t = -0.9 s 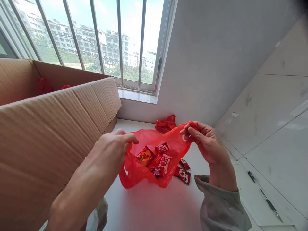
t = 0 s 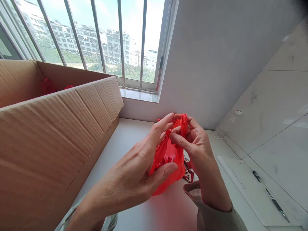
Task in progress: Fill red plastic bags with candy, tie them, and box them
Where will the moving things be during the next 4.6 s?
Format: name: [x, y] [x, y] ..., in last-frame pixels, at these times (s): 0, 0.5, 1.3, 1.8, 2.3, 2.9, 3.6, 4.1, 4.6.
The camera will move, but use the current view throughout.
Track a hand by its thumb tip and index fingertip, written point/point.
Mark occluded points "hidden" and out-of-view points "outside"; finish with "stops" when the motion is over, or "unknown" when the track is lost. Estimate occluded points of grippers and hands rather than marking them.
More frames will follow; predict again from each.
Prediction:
red plastic bag of candy: [168, 160] [166, 161] [161, 164] [167, 178] [156, 174] [144, 171] [158, 171] [154, 162] [157, 156]
left hand: [176, 164]/[173, 116] [167, 164]/[162, 110] [163, 134]/[154, 136] unknown
right hand: [170, 132]/[174, 119] [177, 131]/[180, 116] [200, 123]/[200, 125] [165, 155]/[163, 149] [181, 140]/[183, 142] [171, 157]/[170, 162] [165, 144]/[159, 143] [168, 136]/[166, 139] [177, 131]/[176, 133]

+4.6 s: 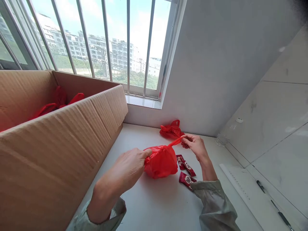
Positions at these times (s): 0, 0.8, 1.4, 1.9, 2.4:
red plastic bag of candy: [161, 162] [161, 174] [161, 170] [165, 175] [163, 181]
right hand: [180, 138]/[179, 139] [181, 149]/[178, 151] [183, 142]/[180, 144] [179, 153]/[172, 148] [167, 171]/[166, 170]

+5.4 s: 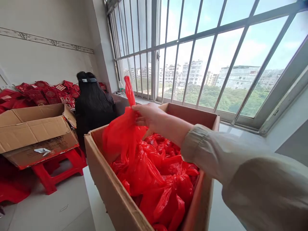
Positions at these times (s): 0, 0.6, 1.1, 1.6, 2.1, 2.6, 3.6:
red plastic bag of candy: [123, 135] [143, 155] hidden hidden hidden hidden hidden
red plastic bag of candy: [306, 191] [306, 191] [301, 184] [286, 191] outside outside outside
right hand: [132, 106]/[134, 111] outside/[269, 107] outside outside/[305, 192] outside/[302, 226] outside outside

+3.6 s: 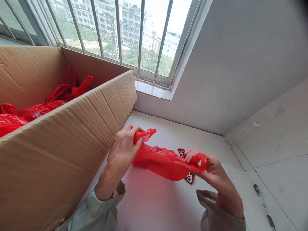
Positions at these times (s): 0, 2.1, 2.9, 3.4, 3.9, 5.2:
red plastic bag of candy: [163, 162] [156, 163] [156, 166] stops
red and gold candy packet: hidden hidden hidden [161, 162] [167, 161] [180, 156]
left hand: [143, 135]/[145, 136] [148, 152]/[151, 158] [142, 150]/[148, 158] [146, 153]/[152, 159] [160, 196]/[168, 199] [176, 150]/[173, 159]
right hand: [189, 166]/[188, 167] [169, 170]/[159, 167] [163, 167]/[156, 164] [166, 156]/[163, 160] [177, 157]/[171, 163] [189, 148]/[186, 162]

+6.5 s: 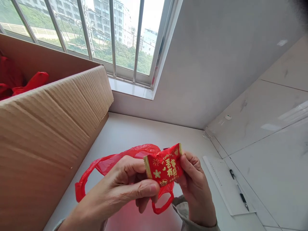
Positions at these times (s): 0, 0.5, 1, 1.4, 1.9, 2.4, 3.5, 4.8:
red plastic bag of candy: [128, 164] [128, 164] [128, 164] [128, 164] [128, 164] [128, 164] [128, 164] [143, 177]
red and gold candy packet: [165, 166] [160, 178] [166, 166] [165, 169] [162, 175] [158, 174] [148, 176] [140, 168]
left hand: [164, 189]/[159, 199] [151, 192]/[146, 205] [159, 169]/[149, 188] [160, 182]/[153, 198] [157, 195]/[152, 199] [156, 178]/[139, 189] [121, 168]/[120, 177] [117, 180]/[131, 175]
right hand: [180, 156]/[175, 172] [170, 174]/[163, 174] [168, 163]/[168, 170] [162, 179]/[161, 168] [157, 185]/[156, 170] [156, 179]/[156, 163] [151, 176]/[142, 173] [147, 161]/[142, 165]

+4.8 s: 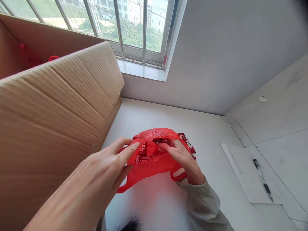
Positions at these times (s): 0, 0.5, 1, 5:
red plastic bag of candy: [154, 157] [143, 158] [146, 151] [148, 158]
dark red candy packet: [161, 142] [153, 151] [165, 167] [159, 156]
left hand: [129, 159]/[142, 154] [127, 164]/[145, 150] [153, 164]/[158, 163] unknown
right hand: [158, 143]/[153, 146] [155, 150]/[149, 141] [158, 178]/[150, 171] [156, 153]/[153, 149]

